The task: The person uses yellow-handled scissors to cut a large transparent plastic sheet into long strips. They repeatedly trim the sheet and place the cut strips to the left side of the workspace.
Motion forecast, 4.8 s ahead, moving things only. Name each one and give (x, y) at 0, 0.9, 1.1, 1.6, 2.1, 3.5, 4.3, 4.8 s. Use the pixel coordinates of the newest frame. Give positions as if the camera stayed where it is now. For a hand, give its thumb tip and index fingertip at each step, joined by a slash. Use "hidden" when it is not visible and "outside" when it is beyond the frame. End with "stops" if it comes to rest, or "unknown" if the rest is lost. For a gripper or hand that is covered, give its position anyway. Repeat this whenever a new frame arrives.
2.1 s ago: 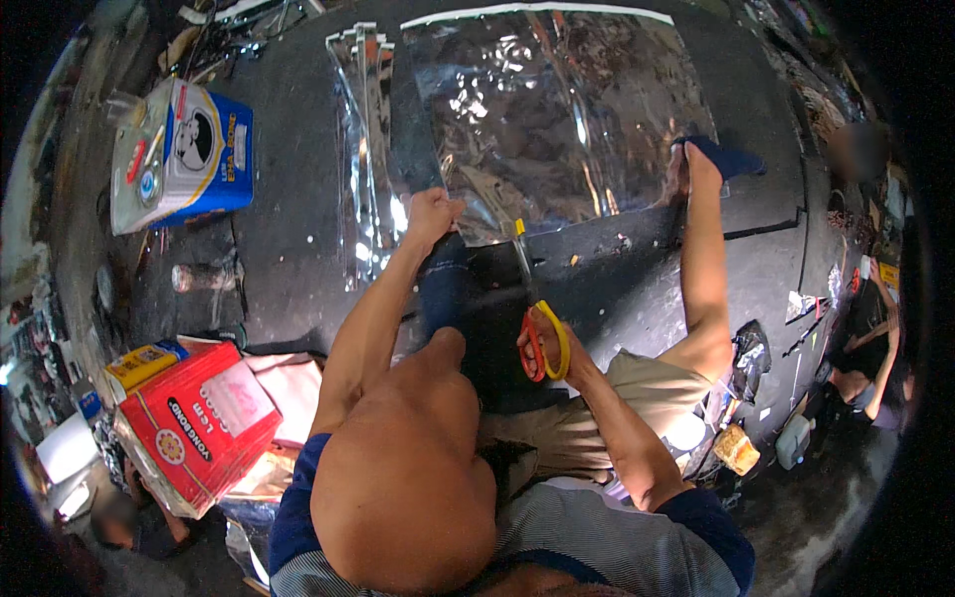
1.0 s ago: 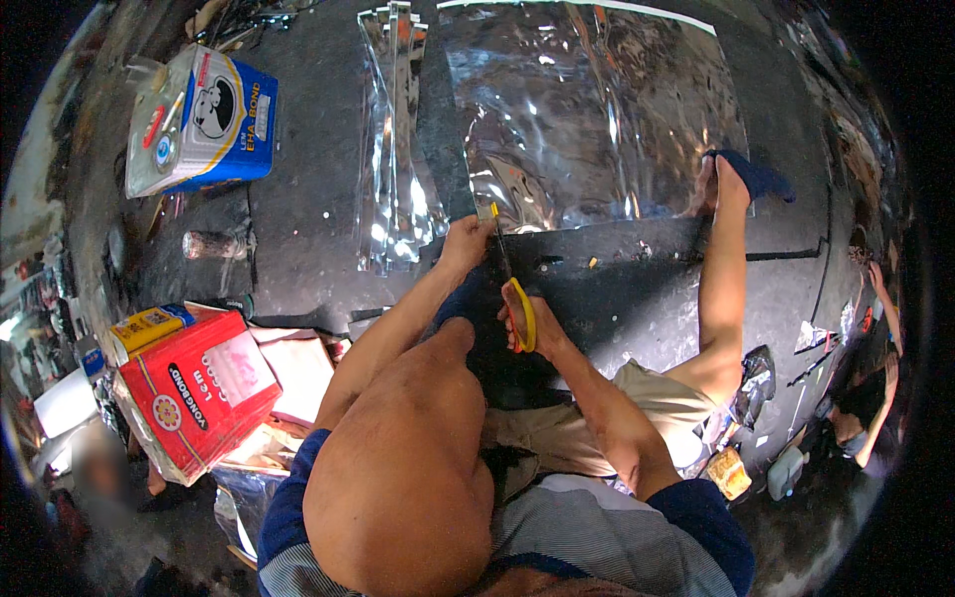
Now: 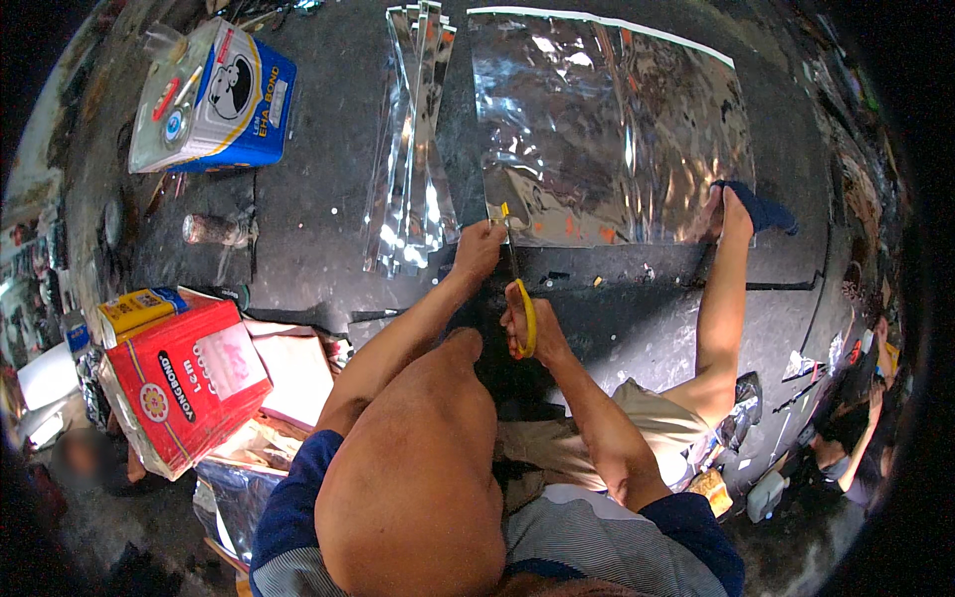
yellow and orange scissors: (516, 290) (512, 197) (509, 164) (510, 61) (491, 28) (530, 327) (538, 319) (538, 300)
large shiny plastic sheet: (612, 125) (619, 125) (618, 123) (633, 126) (625, 119) (624, 136) stops
left hand: (504, 230)/(502, 243) (506, 221)/(513, 239) (504, 226)/(510, 244) (496, 241)/(499, 261) (481, 253)/(484, 268) (507, 218)/(508, 220) (509, 217)/(509, 220) (524, 230)/(523, 245)
right hand: (514, 286)/(510, 325) (504, 192)/(504, 226) (503, 152)/(499, 190) (484, 49)/(496, 91) (487, 20)/(482, 63) (540, 326)/(516, 361) (548, 315)/(525, 353) (540, 300)/(527, 333)

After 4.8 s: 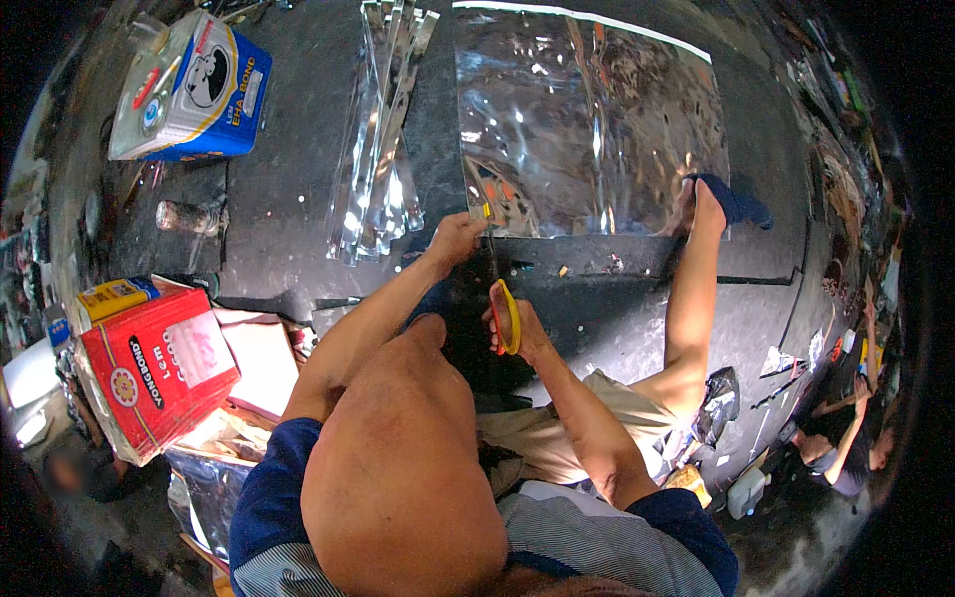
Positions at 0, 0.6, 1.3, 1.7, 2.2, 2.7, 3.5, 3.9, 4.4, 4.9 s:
yellow and orange scissors: (500, 288) (494, 277) (491, 212) (487, 150) (477, 61) (470, 23) (522, 75) (540, 279) (507, 308) (512, 281)
shiny plastic strip: hidden hidden hidden hidden (463, 111) (453, 111) (403, 106) stops
left hand: (487, 218)/(486, 233) (482, 219)/(483, 230) (481, 213)/(486, 228) (483, 214)/(488, 228) (473, 221)/(474, 238) (451, 235)/(456, 251) (419, 226)/(403, 208) (485, 208)/(478, 208) (488, 199)/(485, 208) (499, 218)/(494, 230)
right hand: (500, 287)/(489, 322) (488, 278)/(489, 314) (489, 202)/(486, 249) (470, 141)/(477, 162) (468, 45)/(469, 71) (459, 11)/(458, 57) (533, 55)/(507, 99) (560, 268)/(527, 303) (509, 312)/(496, 342) (513, 275)/(503, 317)

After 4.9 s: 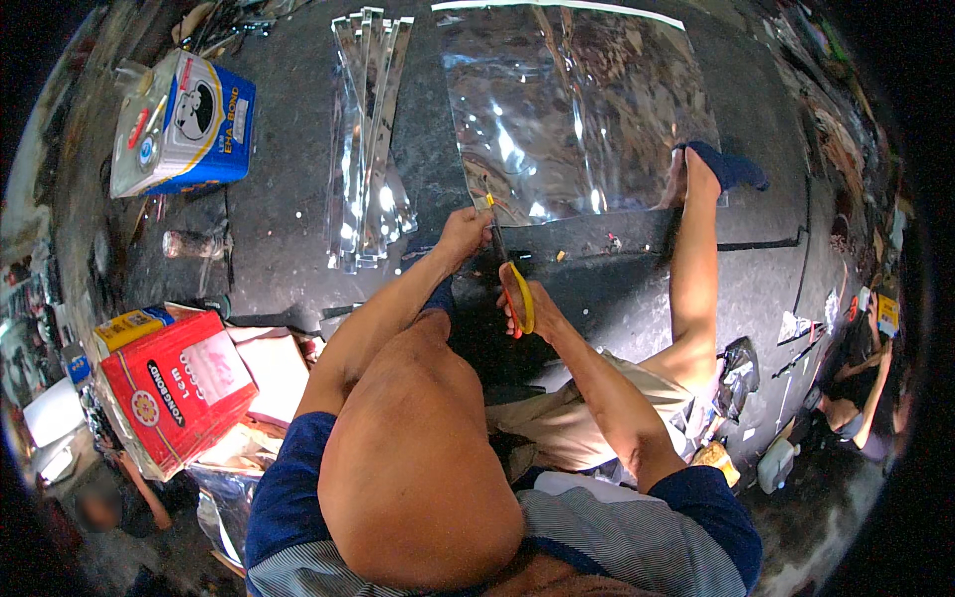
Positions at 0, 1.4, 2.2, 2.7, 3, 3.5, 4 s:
yellow and orange scissors: (509, 272) (486, 161) (457, 40) (452, 27) (510, 58) (632, 230) (551, 281)
shiny plastic strip: hidden hidden (454, 112) (410, 123) stops
left hand: (492, 212)/(488, 225) (489, 215)/(495, 228) (471, 228)/(474, 241) (417, 237)/(417, 247) (407, 209)/(397, 189) (544, 282)/(546, 281) (494, 206)/(479, 198)
right hand: (508, 265)/(505, 308) (475, 151)/(480, 180) (441, 23)/(451, 64) (443, 7)/(450, 48) (514, 36)/(500, 82) (665, 225)/(606, 250) (558, 276)/(538, 308)

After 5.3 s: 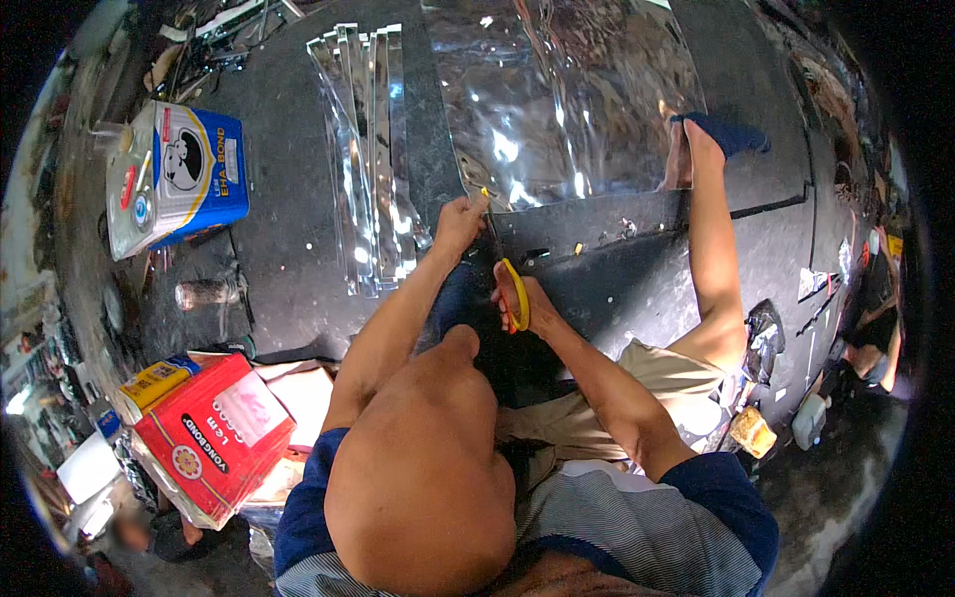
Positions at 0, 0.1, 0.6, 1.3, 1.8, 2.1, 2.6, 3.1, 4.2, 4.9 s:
yellow and orange scissors: (504, 269) (504, 267) (500, 250) (488, 195) (474, 118) (458, 66) (437, 21) (461, 17) (529, 273) (523, 255)
large shiny plastic sheet: (567, 93) (566, 92) (571, 88) (569, 78) (569, 74) (570, 77) (565, 72) (573, 74) (574, 89) (579, 90)
shiny plastic strip: hidden hidden hidden hidden (461, 134) (451, 107) (438, 96) (410, 116) stops
left hand: (485, 201)/(482, 218) (481, 205)/(479, 220) (482, 203)/(479, 214) (479, 195)/(484, 207) (482, 200)/(487, 211) (480, 208)/(477, 228) (466, 224)/(462, 245) (399, 231)/(388, 240) (486, 183)/(488, 187) (498, 199)/(497, 207)
right hand: (497, 264)/(499, 299) (497, 263)/(497, 298) (492, 247)/(498, 288) (480, 188)/(488, 230) (460, 106)/(460, 139) (441, 51)/(452, 71) (425, 2)/(430, 40) (455, 0)/(458, 47) (530, 270)/(521, 308) (516, 248)/(517, 289)

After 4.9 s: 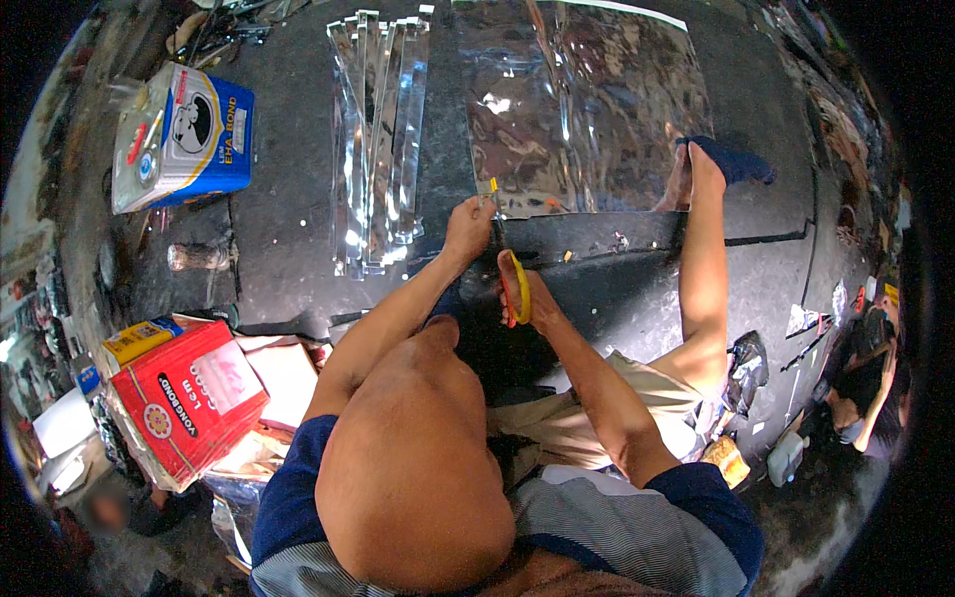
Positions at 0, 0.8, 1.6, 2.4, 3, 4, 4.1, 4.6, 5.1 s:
yellow and orange scissors: (510, 261) (499, 176) (478, 33) (515, 39) (543, 311) (524, 260) (524, 259) (521, 240) (510, 137)
large shiny plastic sheet: (586, 104) (586, 96) (588, 83) (592, 95) (592, 107) (598, 108) (597, 109) (592, 105) (591, 98)
shiny plastic strip: hidden hidden (471, 96) (429, 116) stops
left hand: (493, 203)/(491, 211) (494, 199)/(500, 211) (485, 210)/(486, 228) (426, 206)/(407, 205) (499, 199)/(498, 194) (507, 211)/(506, 223) (507, 210)/(506, 222) (506, 209)/(510, 217) (513, 208)/(516, 217)
right hand: (504, 253)/(501, 294) (490, 164)/(492, 203) (467, 20)/(478, 44) (514, 18)/(507, 62) (553, 304)/(530, 341) (522, 255)/(517, 296) (521, 252)/(516, 294) (515, 235)/(515, 277) (504, 119)/(502, 162)

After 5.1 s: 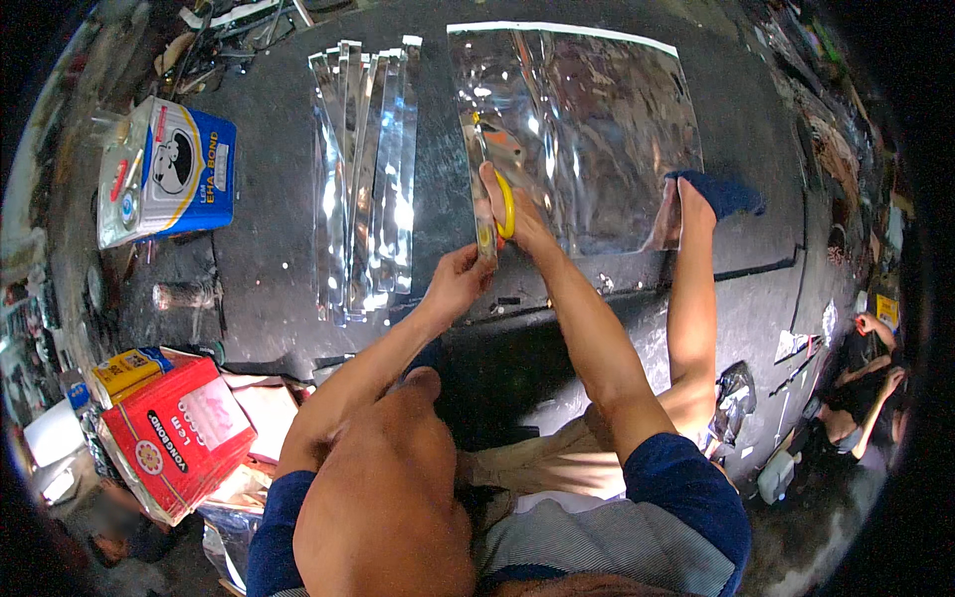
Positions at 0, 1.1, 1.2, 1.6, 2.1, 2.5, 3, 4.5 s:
yellow and orange scissors: (494, 182) (476, 41) (489, 46) (549, 240) (524, 348) (528, 319) (525, 310) (511, 166)
large shiny plastic sheet: (579, 137) (589, 135) (589, 135) (584, 137) (584, 145) (586, 146) (590, 153) (594, 136)
shiny plastic strip: (477, 191) (431, 152) (416, 156) stops
left hand: (496, 258)/(498, 267) (435, 286)/(436, 299) (413, 281)/(403, 286) (490, 239)/(481, 242) (496, 236)/(497, 231) (497, 235)/(494, 242) (506, 254)/(503, 260) (515, 257)/(516, 265)
right hand: (487, 165)/(486, 206) (472, 28)/(468, 70) (484, 36)/(477, 79) (560, 221)/(535, 267) (527, 346)/(511, 378) (526, 318)/(520, 349) (526, 306)/(516, 342) (501, 151)/(500, 184)

